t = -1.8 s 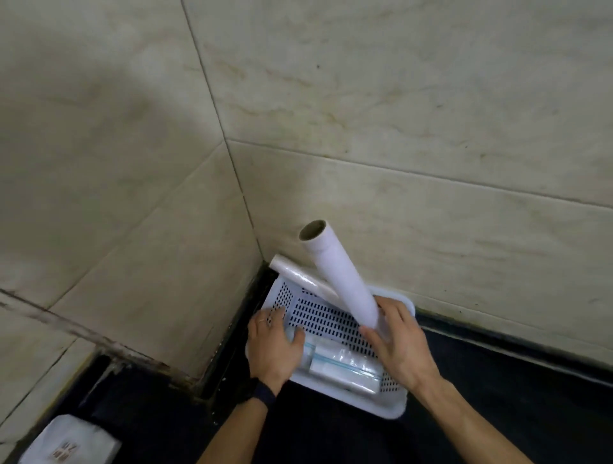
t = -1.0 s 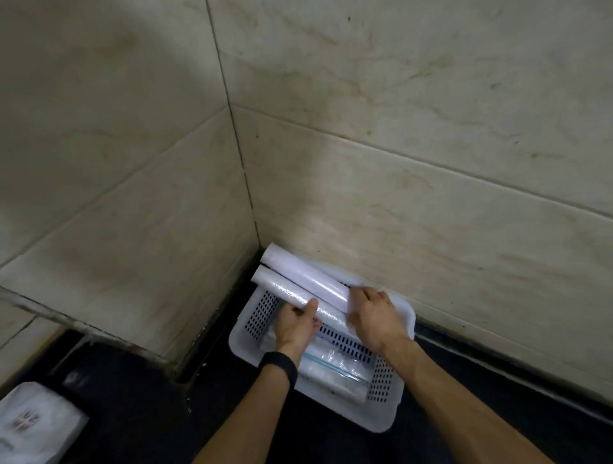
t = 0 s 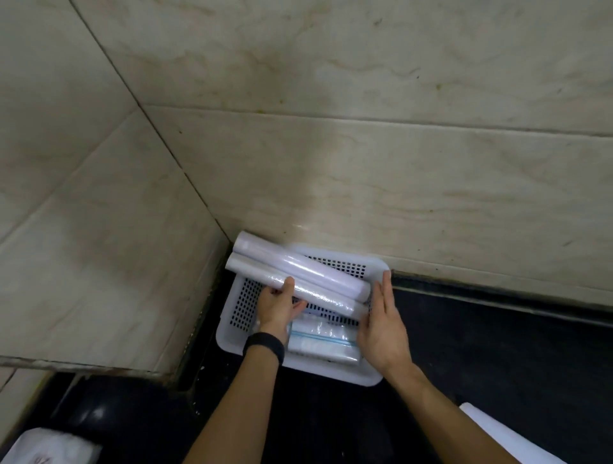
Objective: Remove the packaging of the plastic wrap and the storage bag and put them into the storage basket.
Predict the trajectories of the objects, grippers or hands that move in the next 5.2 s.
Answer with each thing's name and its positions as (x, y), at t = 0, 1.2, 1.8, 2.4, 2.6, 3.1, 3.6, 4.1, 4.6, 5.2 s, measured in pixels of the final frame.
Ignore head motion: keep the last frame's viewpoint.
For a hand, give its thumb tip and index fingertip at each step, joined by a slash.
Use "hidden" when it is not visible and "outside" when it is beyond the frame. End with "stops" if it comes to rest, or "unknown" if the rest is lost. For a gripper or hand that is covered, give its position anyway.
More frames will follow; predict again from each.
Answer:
bundle of clear zip bags: (305, 335) (295, 329) (294, 322) (197, 342) (201, 341) (261, 340) (292, 329) (283, 326) (287, 332) (294, 336)
bundle of clear zip bags: (325, 342) (321, 343) (323, 328) (276, 336) (275, 334) (280, 358) (280, 358) (280, 358) hidden hidden
left hand: (292, 280)/(291, 281) (272, 332)/(278, 327) (266, 321)/(268, 318) (182, 359)/(184, 347) (186, 358)/(189, 342) (240, 360)/(251, 338) (275, 327)/(279, 311) (267, 305)/(265, 303) (261, 329)/(281, 308) (272, 319)/(286, 307)
right hand: (367, 318)/(378, 281) (348, 343)/(348, 326) (356, 336)/(346, 315) (294, 334)/(291, 323) (293, 332)/(291, 318) (302, 310)/(304, 304) (307, 327)/(316, 299) (301, 328)/(304, 310) (299, 334)/(300, 320) (311, 335)/(317, 344)

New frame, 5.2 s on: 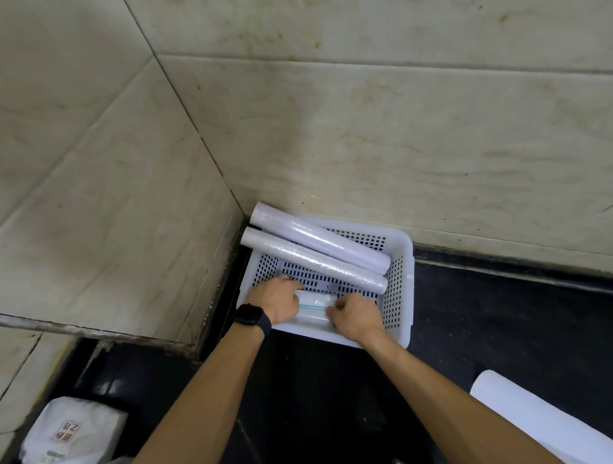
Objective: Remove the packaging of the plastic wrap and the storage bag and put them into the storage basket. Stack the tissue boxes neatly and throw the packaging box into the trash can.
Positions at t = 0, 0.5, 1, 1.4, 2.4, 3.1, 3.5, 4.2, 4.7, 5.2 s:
bundle of clear zip bags: (312, 308) (310, 305) (300, 300) stops
rectangular white tissue pack: outside outside outside outside outside (167, 406) (188, 387) (112, 357) (100, 369) (124, 379)
crumpled white tissue pack: (73, 433) (73, 433) (73, 433) (73, 433) (73, 433) (73, 433) (74, 433) outside outside (87, 361)
left hand: (292, 291)/(304, 280) (289, 296)/(300, 277) (340, 378)/(335, 342) outside outside outside (99, 454)/(91, 445) outside outside (112, 397)/(104, 391)
right hand: (331, 307)/(336, 315) (334, 312)/(343, 321) (442, 409)/(432, 370) outside outside outside/(155, 413) (184, 447)/(178, 389) (123, 410)/(119, 360) (126, 408)/(126, 364) (235, 441)/(248, 384)

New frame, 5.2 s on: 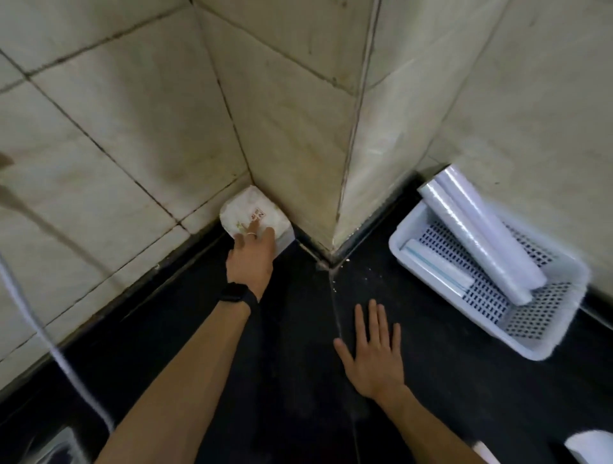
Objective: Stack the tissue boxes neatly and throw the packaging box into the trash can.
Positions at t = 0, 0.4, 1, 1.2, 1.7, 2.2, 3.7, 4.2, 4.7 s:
purple packaging box: (485, 453) (485, 453) (485, 453) (485, 453) (485, 453) (460, 453) hidden hidden hidden
left hand: (266, 251)/(263, 243) (276, 248)/(270, 235) (280, 308)/(269, 276) (305, 359)/(296, 319) outside outside unknown
right hand: (339, 338)/(362, 304) (339, 338)/(361, 310) (352, 338)/(361, 303) (381, 378)/(383, 337) outside outside unknown

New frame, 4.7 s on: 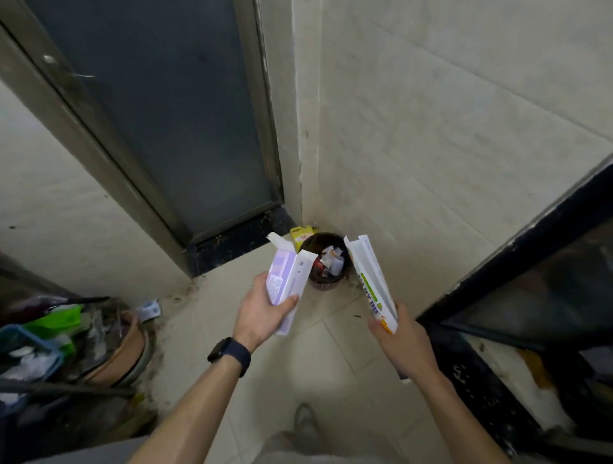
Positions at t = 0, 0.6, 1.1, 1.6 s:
purple packaging box: (287, 284) (303, 207) (306, 234) (314, 248)
long white packaging box: (374, 289) (348, 231) (336, 246) (331, 262)
left hand: (298, 295)/(275, 275) (309, 214)/(294, 211) (309, 237)/(299, 240) (321, 252)/(312, 249)
right hand: (373, 319)/(386, 318) (347, 235)/(357, 236) (336, 248)/(343, 247) (327, 266)/(336, 263)

